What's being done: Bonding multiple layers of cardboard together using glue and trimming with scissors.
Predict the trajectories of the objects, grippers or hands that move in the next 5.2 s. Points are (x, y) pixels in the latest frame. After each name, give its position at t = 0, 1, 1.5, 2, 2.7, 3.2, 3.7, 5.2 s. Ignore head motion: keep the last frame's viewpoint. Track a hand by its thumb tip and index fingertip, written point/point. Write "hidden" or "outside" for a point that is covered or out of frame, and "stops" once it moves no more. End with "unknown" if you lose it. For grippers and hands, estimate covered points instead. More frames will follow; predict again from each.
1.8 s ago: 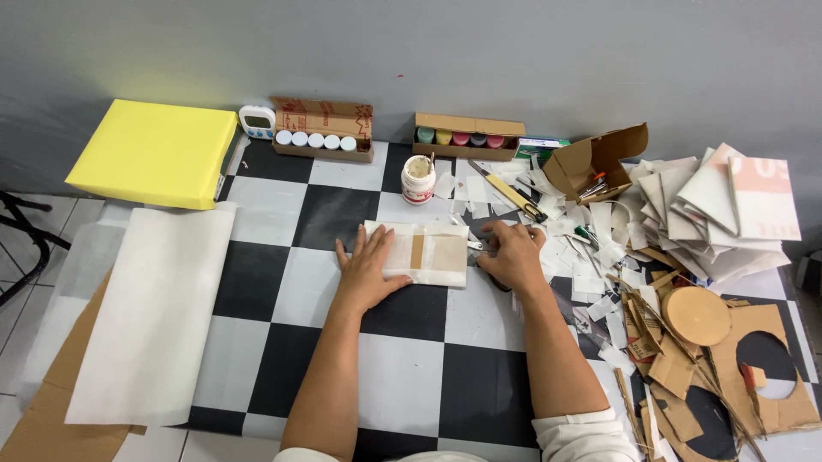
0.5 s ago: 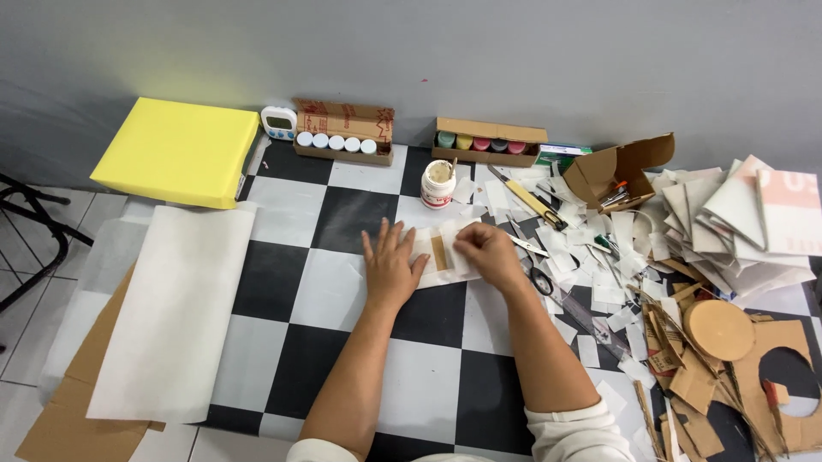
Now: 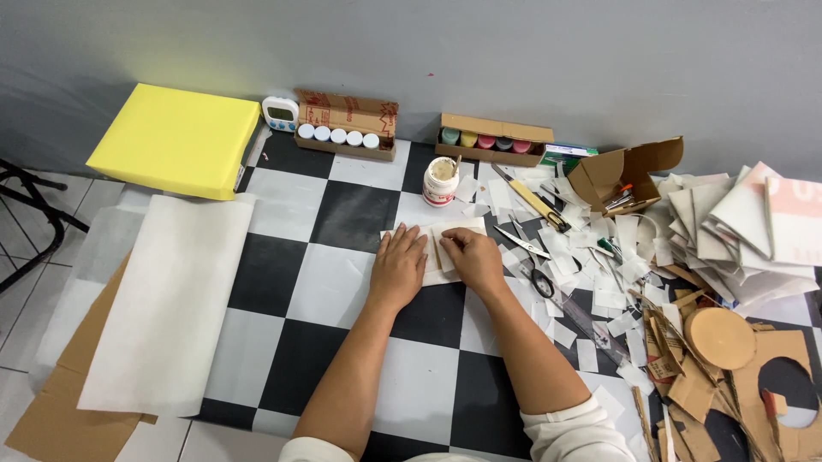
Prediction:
translucent white paper strip: (443, 250) (434, 255) (434, 255) (434, 254) (441, 255) (441, 255) (441, 255) (413, 220)
wooden glue stick: (457, 164) (457, 164) (457, 164) (457, 164) (460, 162) (468, 162) (477, 215) (452, 237)
left hand: (425, 256)/(425, 238) (441, 277)/(431, 240) (441, 276)/(436, 247) (440, 276)/(439, 246) (444, 285)/(431, 240) (445, 282)/(431, 228) (449, 279)/(434, 240) (408, 242)/(407, 245)
right hand: (447, 243)/(444, 238) (440, 270)/(440, 238) (451, 255)/(448, 233) (454, 254)/(446, 240) (460, 157)/(462, 155) (495, 142)/(485, 144) (513, 201)/(512, 201) (479, 245)/(466, 237)

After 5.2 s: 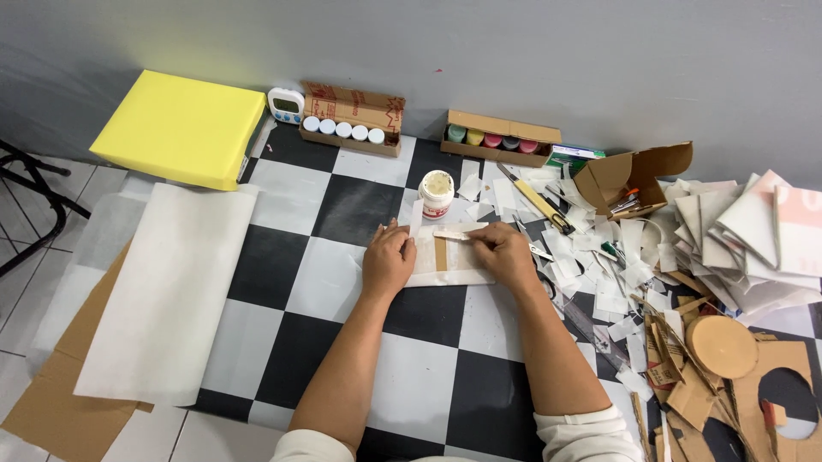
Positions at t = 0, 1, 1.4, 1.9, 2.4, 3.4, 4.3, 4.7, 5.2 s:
paper-wrapped cardboard rectangle: (441, 254) (440, 253) (440, 255) (439, 255) (440, 255) (440, 255) (439, 252) (441, 273) (439, 263)
translucent white paper strip: (416, 218) (421, 220) (423, 223) (430, 225) (431, 224) (429, 225) (430, 222) (437, 233) (430, 225)
wooden glue stick: (455, 236) (457, 251) (456, 266) (457, 255) (455, 248) (454, 245) (454, 256) (462, 254) (444, 181)
right hand: (482, 246)/(469, 237) (478, 256)/(471, 248) (474, 268)/(470, 258) (477, 259)/(472, 252) (476, 254)/(472, 251) (475, 253)/(471, 249) (478, 265)/(472, 258) (485, 259)/(481, 251) (461, 187)/(454, 175)

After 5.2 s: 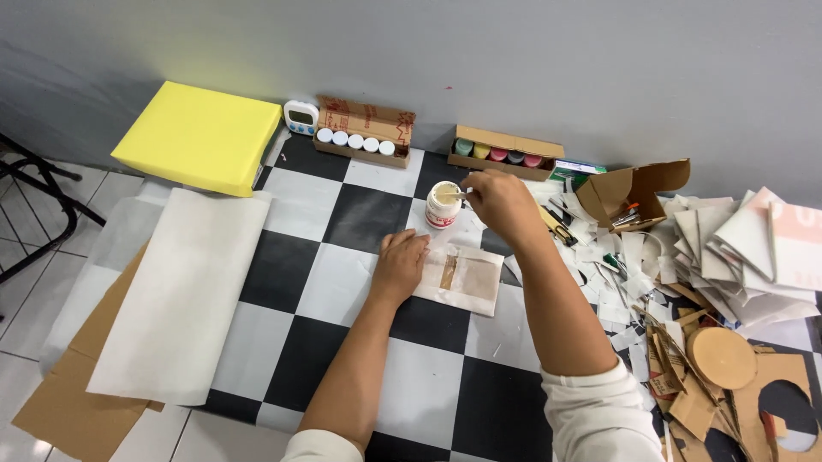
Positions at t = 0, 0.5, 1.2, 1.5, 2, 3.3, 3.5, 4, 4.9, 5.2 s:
wooden glue stick: (456, 194) (463, 189) (456, 282) (451, 288) (460, 279) (449, 292) (455, 284) (456, 288) (467, 270) (464, 278)
right hand: (472, 199)/(466, 188) (485, 175)/(488, 178) (479, 276)/(480, 265) (474, 284)/(468, 275) (484, 281)/(477, 275) (470, 289)/(466, 283) (478, 286)/(472, 280) (477, 289)/(471, 282) (488, 271)/(484, 265) (487, 276)/(482, 270)

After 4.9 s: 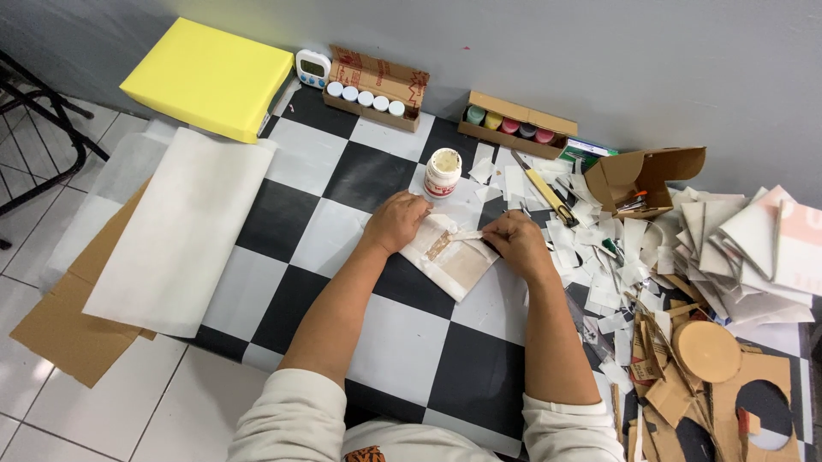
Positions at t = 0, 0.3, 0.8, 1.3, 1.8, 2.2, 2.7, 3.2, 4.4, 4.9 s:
wooden glue stick: (466, 236) (463, 244) (466, 243) (468, 235) (456, 241) (446, 251) (449, 254) (453, 245) (455, 165) (459, 163)
right hand: (487, 239)/(484, 233) (485, 244)/(481, 238) (486, 241)/(482, 240) (491, 236)/(487, 237) (479, 242)/(476, 245) (468, 248)/(465, 249) (474, 249)/(470, 249) (479, 244)/(474, 243) (466, 164)/(466, 141) (467, 216)/(465, 210)

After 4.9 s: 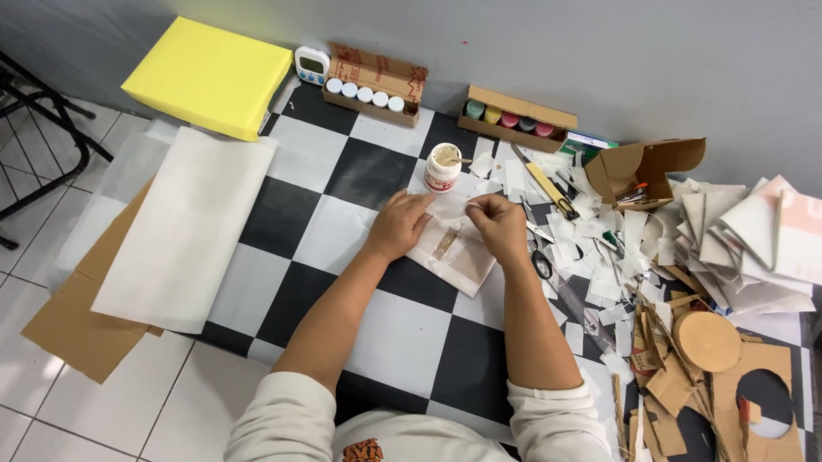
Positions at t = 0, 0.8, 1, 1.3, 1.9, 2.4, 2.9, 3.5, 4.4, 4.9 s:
translucent white paper strip: (447, 207) (454, 240) (453, 240) (456, 236) (450, 246) (449, 247) (449, 245) stops
left hand: (431, 217)/(432, 206) (426, 266)/(427, 251) (426, 265)/(427, 252) (425, 265)/(424, 257) (421, 273)/(416, 270) (426, 264)/(421, 261) (426, 258)/(424, 257) (429, 257)/(428, 261) (443, 269)/(425, 240) (446, 267)/(428, 243)
right hand: (468, 214)/(466, 208) (464, 232)/(466, 222) (463, 235)/(465, 225) (468, 224)/(471, 217) (462, 235)/(465, 226) (464, 235)/(464, 228) (464, 235)/(464, 228) (464, 232)/(465, 226) (465, 222)/(471, 216) (462, 229)/(463, 222)

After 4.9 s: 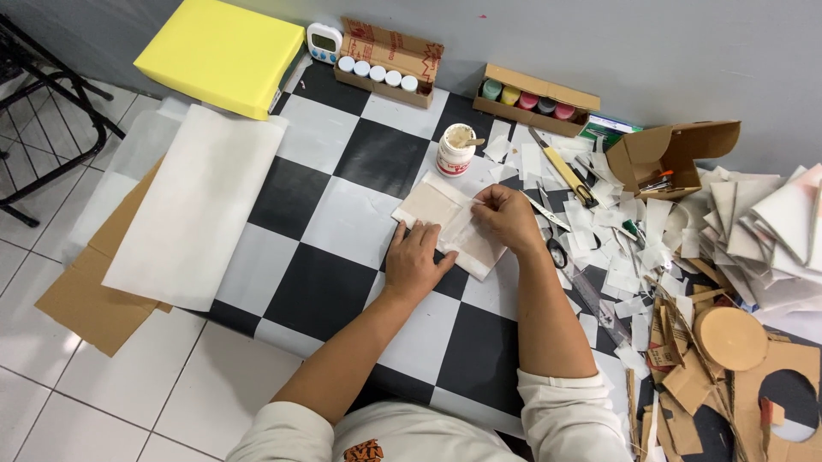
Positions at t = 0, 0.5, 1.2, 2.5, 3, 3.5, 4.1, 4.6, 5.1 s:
translucent white paper strip: (455, 225) (456, 223) (457, 222) (462, 217) (465, 217) stops
left hand: (454, 252)/(436, 227) (454, 252)/(443, 229) (454, 251)/(450, 235) (455, 225)/(465, 219) (452, 227)/(467, 213) (451, 227)/(465, 210) (453, 226)/(463, 216) (448, 231)/(467, 209) (449, 231)/(466, 211)
right hand: (472, 213)/(473, 206) (474, 212)/(473, 206) (475, 208)/(475, 203) (477, 210)/(476, 203) (478, 210)/(476, 202) (479, 208)/(475, 198) (491, 216)/(486, 208) (488, 214)/(471, 213) (500, 209)/(474, 201)

